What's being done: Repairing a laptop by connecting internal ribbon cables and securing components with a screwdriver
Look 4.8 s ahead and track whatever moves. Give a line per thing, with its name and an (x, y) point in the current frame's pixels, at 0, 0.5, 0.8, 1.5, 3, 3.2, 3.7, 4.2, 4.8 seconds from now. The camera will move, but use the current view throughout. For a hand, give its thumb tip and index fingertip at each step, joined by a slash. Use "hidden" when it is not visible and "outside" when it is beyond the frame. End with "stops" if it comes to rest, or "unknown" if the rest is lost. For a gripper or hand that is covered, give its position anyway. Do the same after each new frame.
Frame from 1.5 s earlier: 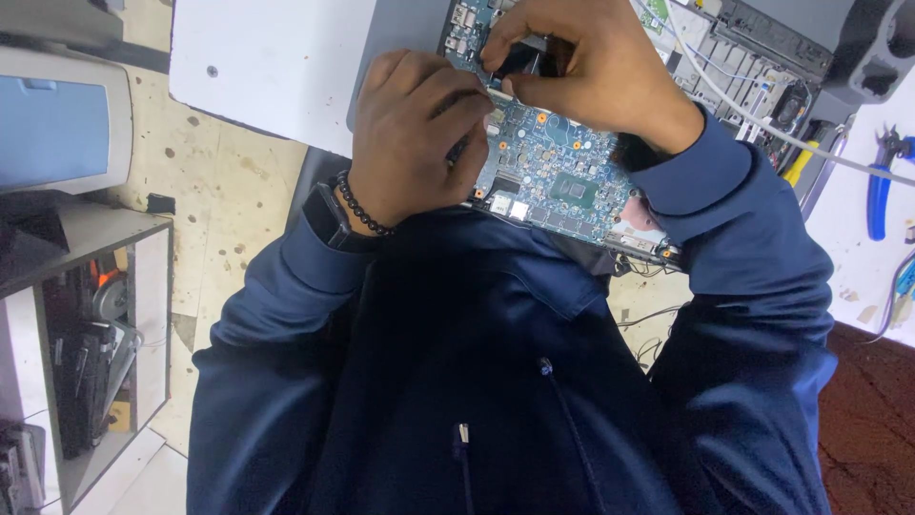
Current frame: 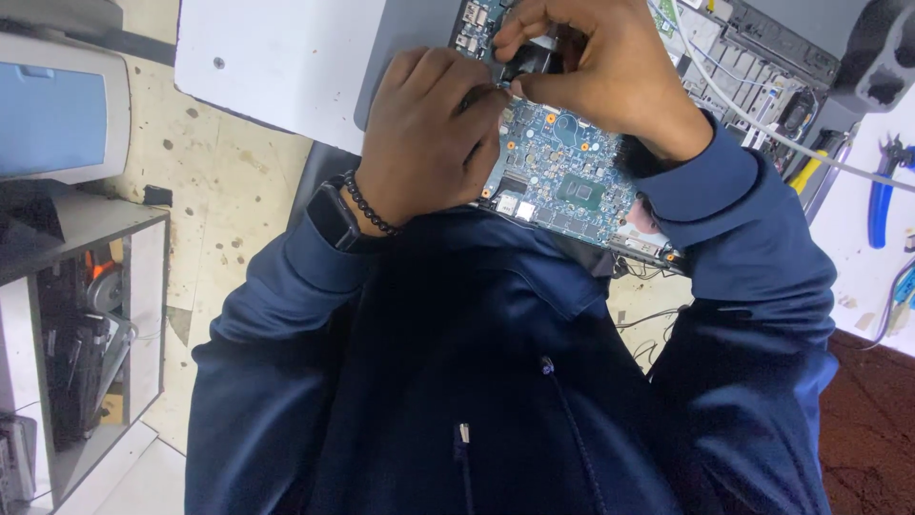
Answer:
black flat ribbon cable: (530, 60) (528, 62) (524, 72) (508, 53) hidden hidden hidden hidden hidden
left hand: (498, 116)/(502, 99) (499, 116)/(502, 95) (498, 113)/(503, 94) (485, 108)/(490, 93) (497, 124)/(508, 104) (496, 120)/(507, 105) (495, 110)/(506, 92) (510, 115)/(499, 104) (518, 93)/(508, 91)
right hand: (511, 83)/(508, 44) (521, 79)/(510, 51) (530, 106)/(494, 47) (506, 71)/(502, 62) (535, 67)/(504, 60) (541, 66)/(511, 61) (533, 47)/(521, 79) (539, 30)/(520, 76) (530, 50)/(519, 73)

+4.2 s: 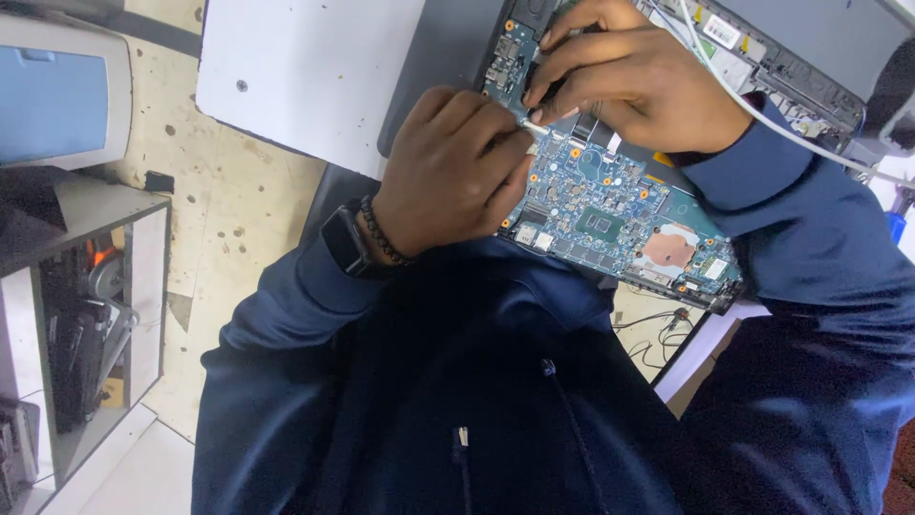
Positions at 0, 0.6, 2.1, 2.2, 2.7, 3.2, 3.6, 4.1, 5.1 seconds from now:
left hand: (533, 160)/(522, 148) (542, 139)/(531, 134) (536, 169)/(535, 136) (534, 174)/(536, 137) (534, 174)/(534, 136) (533, 172)/(536, 132) (536, 168)/(535, 129) (532, 169)/(536, 127) (532, 171)/(528, 135)
right hand: (566, 76)/(544, 119) (557, 97)/(544, 117) (560, 105)/(548, 119) (557, 105)/(545, 120) (558, 112)/(540, 124) (556, 109)/(536, 124) (571, 75)/(537, 122) (558, 99)/(535, 104) (546, 122)/(530, 120)

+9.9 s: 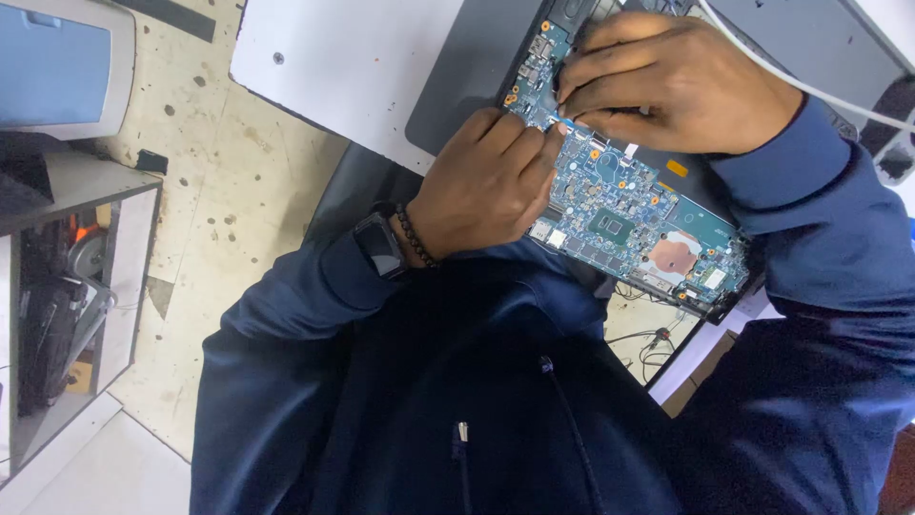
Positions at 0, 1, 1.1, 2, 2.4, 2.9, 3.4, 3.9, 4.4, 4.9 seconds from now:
left hand: (557, 174)/(562, 130) (557, 172)/(559, 134) (558, 169)/(560, 134) (553, 169)/(556, 146) (552, 171)/(571, 130) (562, 173)/(577, 131) (562, 172)/(580, 129) (557, 171)/(571, 139) (555, 171)/(564, 144) (538, 188)/(554, 159)
right hand: (576, 122)/(570, 112) (577, 114)/(560, 111) (584, 108)/(562, 111) (572, 106)/(560, 107) (566, 125)/(563, 110) (574, 110)/(572, 103) (592, 95)/(582, 111) (586, 115)/(564, 117) (570, 110)/(571, 107) (572, 114)/(568, 104)

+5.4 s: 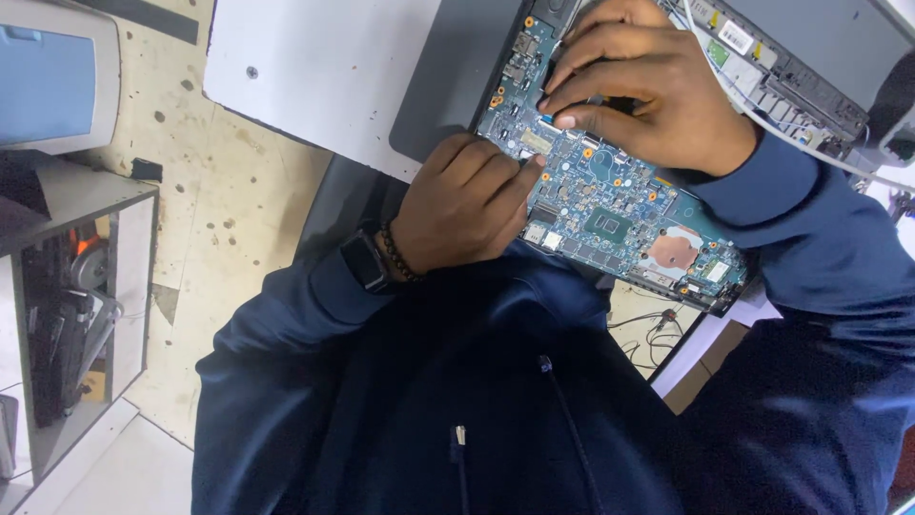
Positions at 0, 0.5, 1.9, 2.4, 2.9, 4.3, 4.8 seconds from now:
black flat ribbon cable: hidden hidden (579, 94) (577, 95) hidden (560, 106) (562, 107)
right hand: (553, 121)/(547, 109) (558, 123)/(546, 106) (542, 113)/(544, 110) (543, 103)/(544, 109) (539, 112)/(548, 115) (561, 115)/(570, 70) (558, 122)/(569, 87)

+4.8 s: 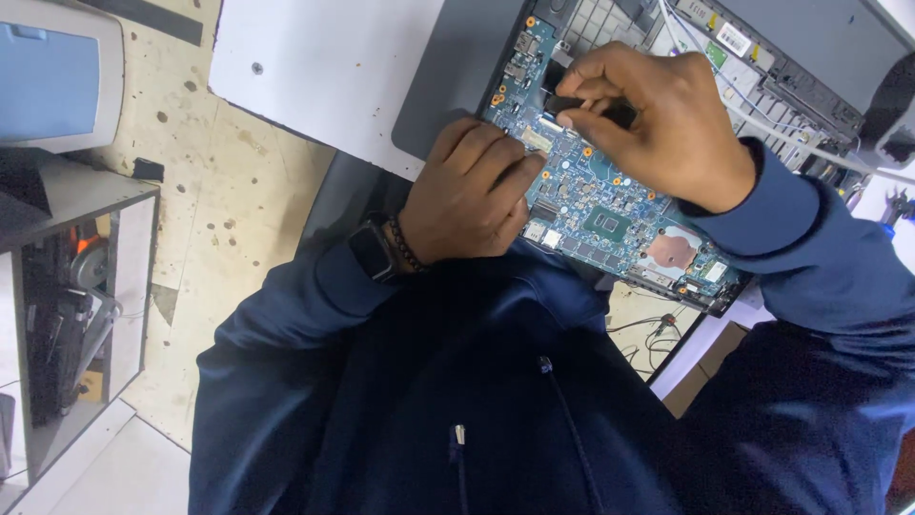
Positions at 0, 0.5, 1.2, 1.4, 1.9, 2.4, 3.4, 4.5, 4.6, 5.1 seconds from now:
black flat ribbon cable: (563, 103) (566, 101) (571, 101) (571, 101) (571, 101) (571, 101) (585, 103) (581, 103) (566, 101) (569, 97)
left hand: (520, 193)/(541, 155) (541, 187)/(553, 130) (554, 174)/(553, 131) (556, 173)/(560, 119) (549, 110)/(575, 59) (563, 94)/(607, 55) (556, 133)/(609, 57) (504, 150)/(615, 69) (501, 144)/(593, 65) (512, 171)/(543, 157)
right hand: (559, 118)/(570, 83) (562, 111)/(566, 73) (633, 158)/(643, 134) (677, 258)/(666, 231) (697, 277)/(699, 267) (679, 283)/(679, 274) (585, 105)/(585, 72) (560, 110)/(563, 93) (563, 109)/(558, 99) (547, 108)/(547, 96)

